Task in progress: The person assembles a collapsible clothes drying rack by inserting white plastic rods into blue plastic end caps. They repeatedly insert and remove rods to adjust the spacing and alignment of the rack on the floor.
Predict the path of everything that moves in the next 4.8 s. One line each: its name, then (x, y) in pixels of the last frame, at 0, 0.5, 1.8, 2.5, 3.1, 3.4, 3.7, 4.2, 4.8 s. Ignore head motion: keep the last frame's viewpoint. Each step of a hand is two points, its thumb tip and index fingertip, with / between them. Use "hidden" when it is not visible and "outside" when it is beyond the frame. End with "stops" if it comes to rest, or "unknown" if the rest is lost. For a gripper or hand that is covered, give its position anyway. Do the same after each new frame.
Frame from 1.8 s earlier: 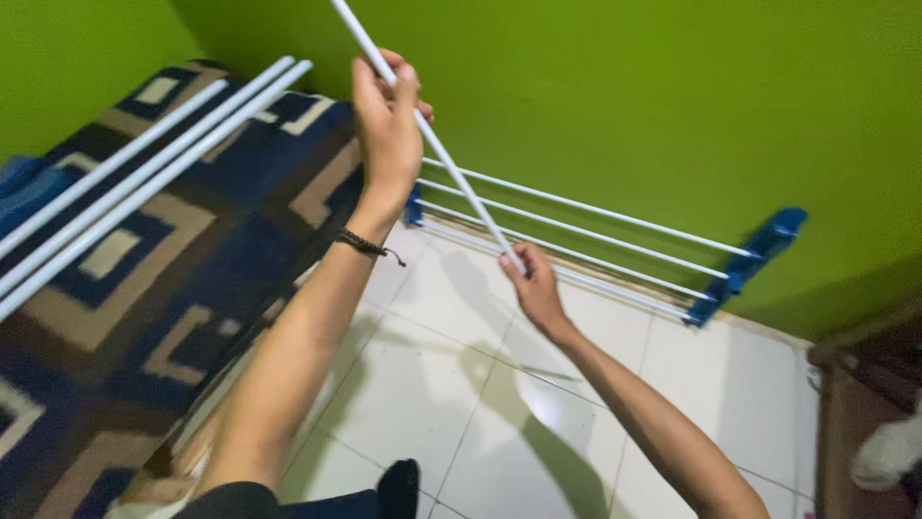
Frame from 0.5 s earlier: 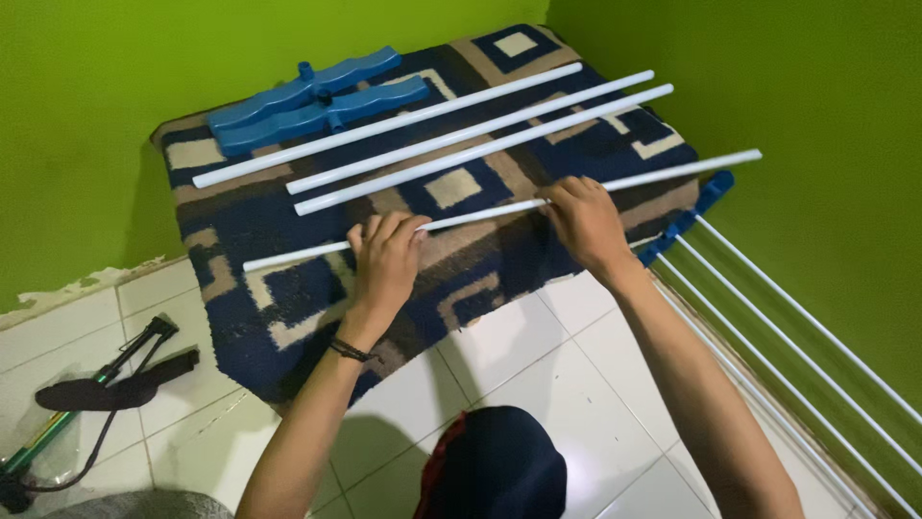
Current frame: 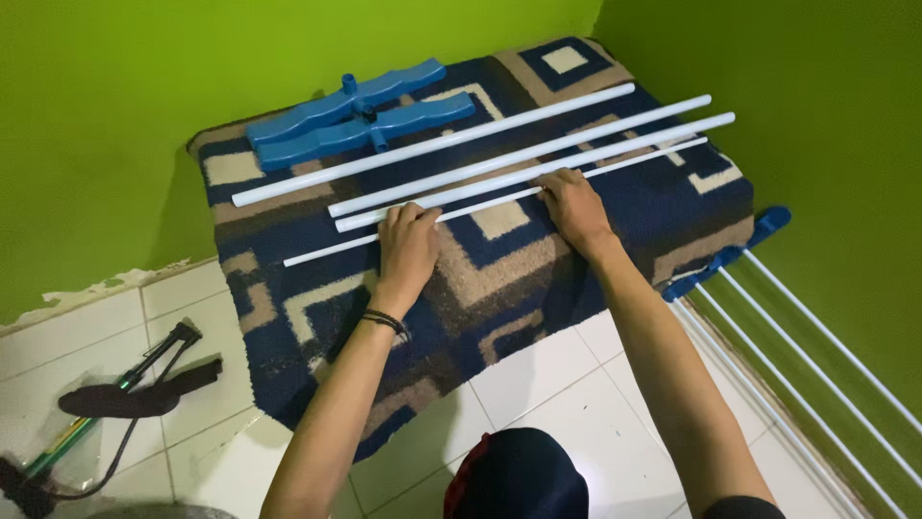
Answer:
thin white rod: (497, 202) (509, 199) (514, 198) (647, 166) stops
white rod rack with blue end caps: (814, 382) (814, 382) (814, 382) (814, 382) (814, 382) (814, 382) (814, 382) (814, 382) outside
left hand: (433, 226)/(438, 211) (451, 218)/(448, 209) (455, 214)/(455, 199) (465, 220)/(459, 208) (524, 279)/(529, 267) (604, 312)/(606, 298) (816, 432)/(820, 421) (836, 498)/(826, 486) (803, 510)/(808, 499)
right hand: (541, 194)/(536, 181) (549, 188)/(552, 175) (553, 193)/(560, 168) (551, 200)/(563, 174) (613, 330)/(621, 290) (750, 421)/(758, 396) outside outside outside

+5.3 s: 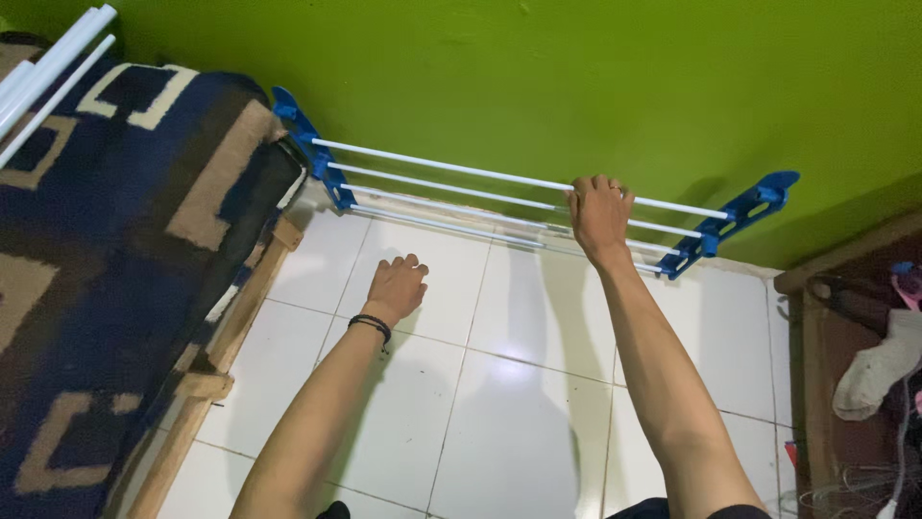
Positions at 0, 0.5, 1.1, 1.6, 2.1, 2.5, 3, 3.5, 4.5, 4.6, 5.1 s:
white rod rack with blue end caps: (511, 209) (535, 229) (537, 271) (516, 297) (515, 306) (515, 309) (517, 310) (509, 304) (521, 303) (527, 308) (552, 345)
left hand: (421, 290)/(422, 276) (392, 290)/(388, 279) (404, 265)/(411, 223) (416, 274)/(414, 268) (417, 294)/(412, 287) (379, 297)/(386, 269) (355, 304)/(366, 276) (390, 326)/(404, 287) (383, 334)/(365, 320) stops
right hand: (571, 195)/(577, 190) (603, 230)/(612, 232) (608, 280)/(630, 288) (592, 301)/(608, 302) (490, 310)/(506, 296) (467, 300)/(479, 299) (463, 300)/(479, 301) (481, 246)/(496, 253) (490, 241)/(509, 236) (487, 245)/(505, 231) (475, 288)/(494, 268)

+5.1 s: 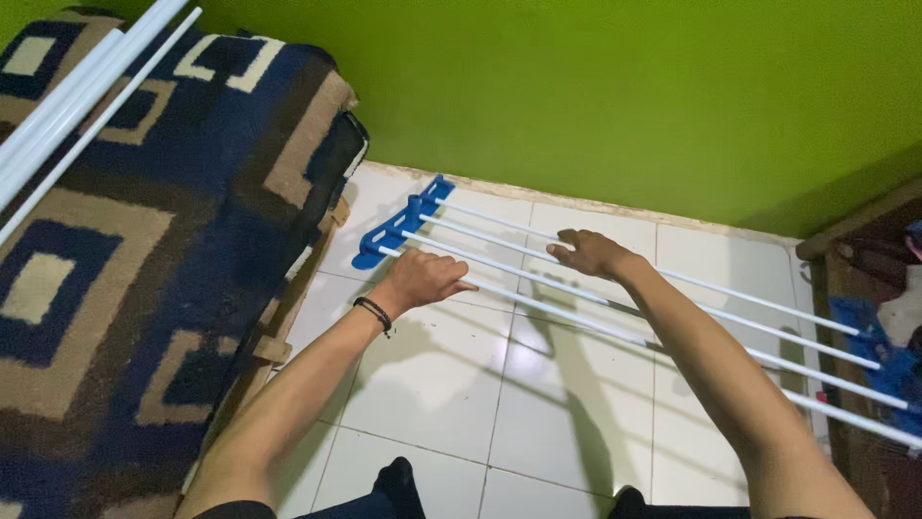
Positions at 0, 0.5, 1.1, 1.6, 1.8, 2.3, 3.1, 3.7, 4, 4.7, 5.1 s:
white rod rack with blue end caps: (619, 306) (618, 283) (601, 280) (608, 279) (607, 280) (611, 284) (610, 288) (603, 272) (600, 279) (596, 272) (603, 313)
left hand: (474, 287)/(451, 276) (476, 272)/(454, 263) (469, 259)/(458, 231) (357, 189)/(398, 206) (362, 199)/(403, 224) (358, 193)/(389, 224) (381, 201)/(388, 228) (383, 202)/(388, 229) (387, 215)/(390, 232) stops
right hand: (548, 249)/(561, 233) (510, 261)/(525, 264) (515, 262)/(525, 272) (524, 255)/(535, 267) (528, 257)/(539, 269) (510, 252)/(524, 263) (462, 243)/(501, 266) (466, 249)/(493, 258) (469, 242)/(515, 261) (461, 242)/(503, 262) (454, 256)/(479, 278)

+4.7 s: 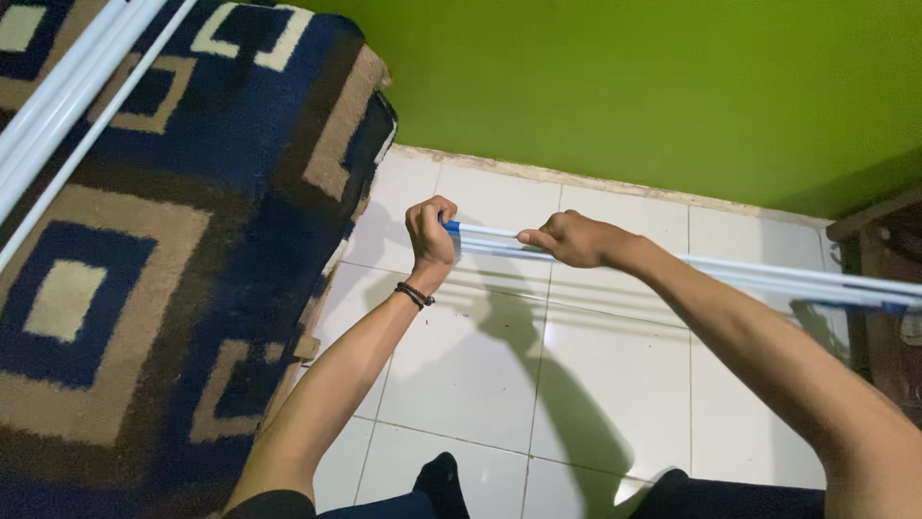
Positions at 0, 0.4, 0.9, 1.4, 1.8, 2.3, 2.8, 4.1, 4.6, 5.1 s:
white rod rack with blue end caps: (670, 270) (675, 312) (688, 285) (689, 303) (686, 299) (692, 307) (687, 295) (688, 298) (693, 269) (690, 277)
left hand: (435, 207)/(442, 226) (430, 202)/(439, 223) (432, 210)/(441, 230) (425, 205)/(439, 231) (430, 211)/(443, 232) (434, 210)/(442, 233) (427, 209)/(442, 234) (428, 211)/(442, 235) (441, 216)/(446, 236) (448, 225)/(450, 244)
right hand: (519, 236)/(563, 256) (514, 252)/(537, 274) (521, 243)/(564, 267) (520, 260)/(550, 271) (524, 251)/(558, 273) (523, 261)/(541, 269) (522, 245)/(553, 265) (527, 254)/(564, 275) (539, 256)/(568, 254) (489, 245)/(500, 259)

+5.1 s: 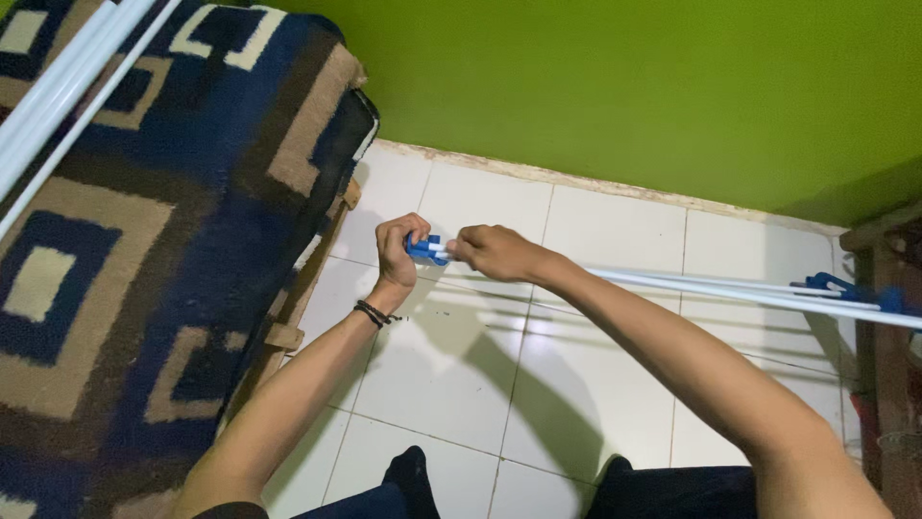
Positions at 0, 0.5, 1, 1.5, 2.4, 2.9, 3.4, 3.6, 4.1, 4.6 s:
white rod rack with blue end caps: (648, 284) (640, 284) (630, 270) (633, 271) (635, 279) (647, 290) (640, 285) (639, 252) (645, 277) (651, 265)
left hand: (406, 226)/(410, 245) (408, 226)/(413, 244) (405, 220)/(415, 241) (404, 218)/(414, 240) (412, 231)/(419, 251) (416, 232)/(421, 251) (417, 230)/(422, 250) (415, 230)/(422, 250) (412, 223)/(423, 247) (389, 193)/(407, 221)
right hand: (446, 247)/(462, 261) (429, 251)/(442, 257) (440, 252)/(456, 248) (462, 256)/(478, 248) (465, 266)/(497, 262) (463, 251)/(507, 266) (467, 266)/(496, 274) (467, 260)/(505, 255) (473, 261)/(499, 253) (506, 242)/(521, 228)

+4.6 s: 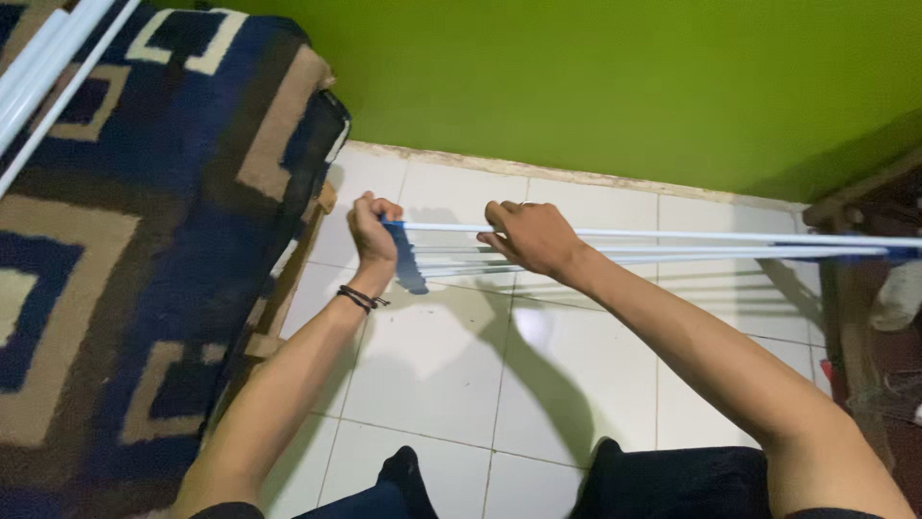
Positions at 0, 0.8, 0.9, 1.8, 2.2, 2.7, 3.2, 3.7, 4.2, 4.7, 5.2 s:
white rod rack with blue end caps: (627, 251) (595, 228) (597, 227) (599, 224) (572, 240) (507, 255) (510, 264) (502, 291) (491, 307) (550, 342) (566, 299)
left hand: (363, 193)/(383, 220) (339, 183)/(359, 207) (345, 189)/(359, 207) (485, 232)/(486, 194) (551, 226)/(524, 232) (472, 233)/(444, 252) (484, 250)/(446, 269) (690, 224)/(661, 211) (739, 210)/(707, 213) (663, 205)/(639, 228) (657, 214)/(629, 225)
right hand: (484, 236)/(498, 221) (604, 195)/(624, 191) (613, 193)/(632, 189) (615, 203)/(640, 201) (587, 223)/(604, 209) (787, 133)/(808, 123) (812, 141)/(761, 149) (833, 150)/(778, 157) (795, 172)/(759, 194) (725, 177)/(695, 193) (707, 172)/(680, 188)

